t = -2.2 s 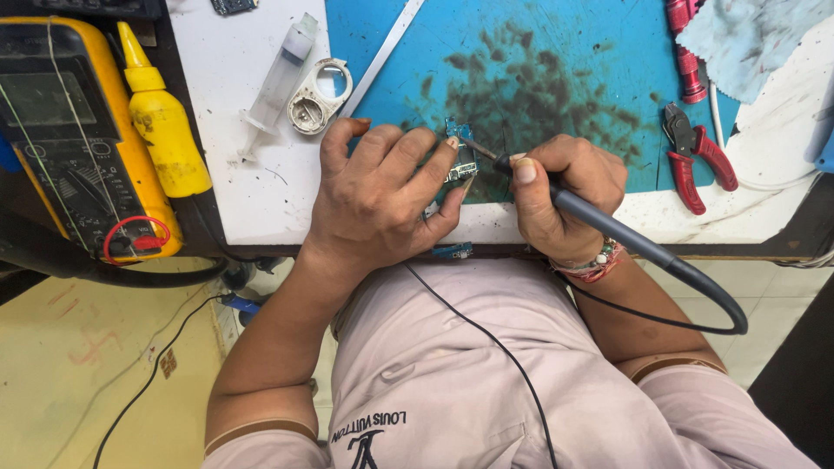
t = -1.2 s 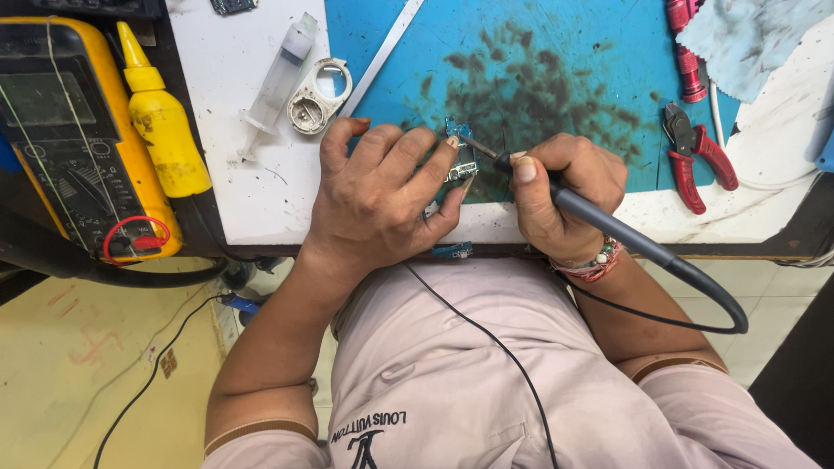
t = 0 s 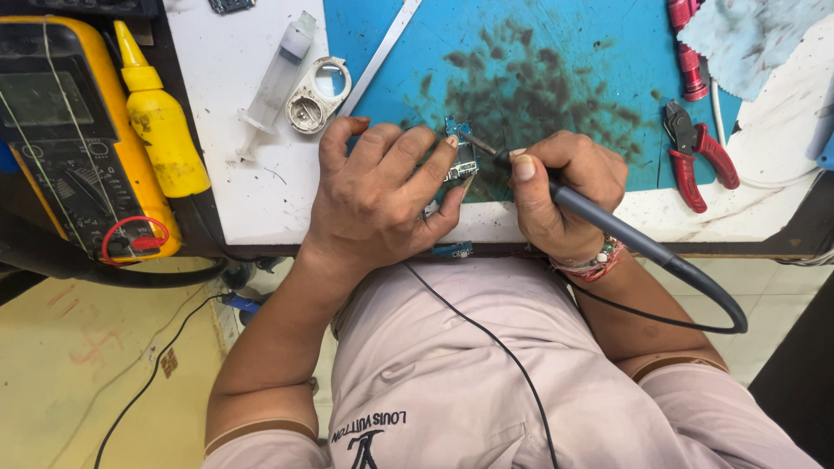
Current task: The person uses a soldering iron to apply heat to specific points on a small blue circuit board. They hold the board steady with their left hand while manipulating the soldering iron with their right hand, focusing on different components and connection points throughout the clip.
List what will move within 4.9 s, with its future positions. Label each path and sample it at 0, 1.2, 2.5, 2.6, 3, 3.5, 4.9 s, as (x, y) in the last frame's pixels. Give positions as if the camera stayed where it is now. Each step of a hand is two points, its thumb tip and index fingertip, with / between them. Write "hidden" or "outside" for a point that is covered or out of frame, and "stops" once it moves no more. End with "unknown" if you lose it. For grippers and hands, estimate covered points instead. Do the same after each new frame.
grey soldering iron: (589, 211) (616, 203) (616, 208) (614, 207) (598, 207) (601, 207) (567, 229)
small blue circuit board: (459, 165) (446, 147) (460, 132) (461, 121) (461, 120) (460, 107) (458, 104)
left hand: (461, 183)/(449, 144) (439, 171)/(438, 107) (460, 184)/(439, 111) (472, 176)/(439, 105) (451, 176)/(440, 121) (452, 180)/(441, 150) (449, 182)/(442, 145)
right hand: (520, 152)/(531, 162) (564, 149)/(567, 135) (564, 162)/(573, 134) (559, 161)/(569, 132) (514, 166)/(541, 140) (515, 156)/(537, 145) (494, 184)/(517, 176)

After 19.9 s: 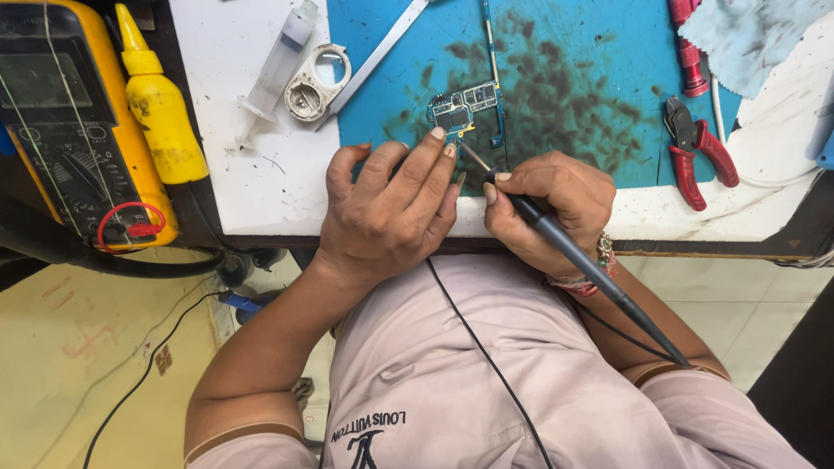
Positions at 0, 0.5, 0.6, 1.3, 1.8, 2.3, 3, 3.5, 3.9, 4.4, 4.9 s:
grey soldering iron: (558, 238) (556, 238) (556, 238) (557, 239) (559, 236) (572, 234) (590, 231) (584, 231) (584, 236) (595, 224) (608, 229)
left hand: (452, 183)/(446, 145) (453, 182)/(446, 145) (453, 183)/(446, 145) (453, 183)/(446, 145) (453, 183)/(446, 146) (452, 185)/(445, 146) (448, 185)/(438, 158) (445, 186)/(433, 159) (446, 182)/(428, 137) (456, 182)/(436, 142) (460, 160)/(474, 63)
right hand: (488, 186)/(509, 178) (487, 187)/(508, 180) (486, 188)/(507, 180) (487, 186)/(507, 181) (488, 185)/(508, 177) (508, 177)/(527, 172) (520, 174)/(538, 164) (510, 174)/(525, 169) (510, 180)/(528, 179) (530, 169)/(549, 158) (551, 171)/(573, 156)

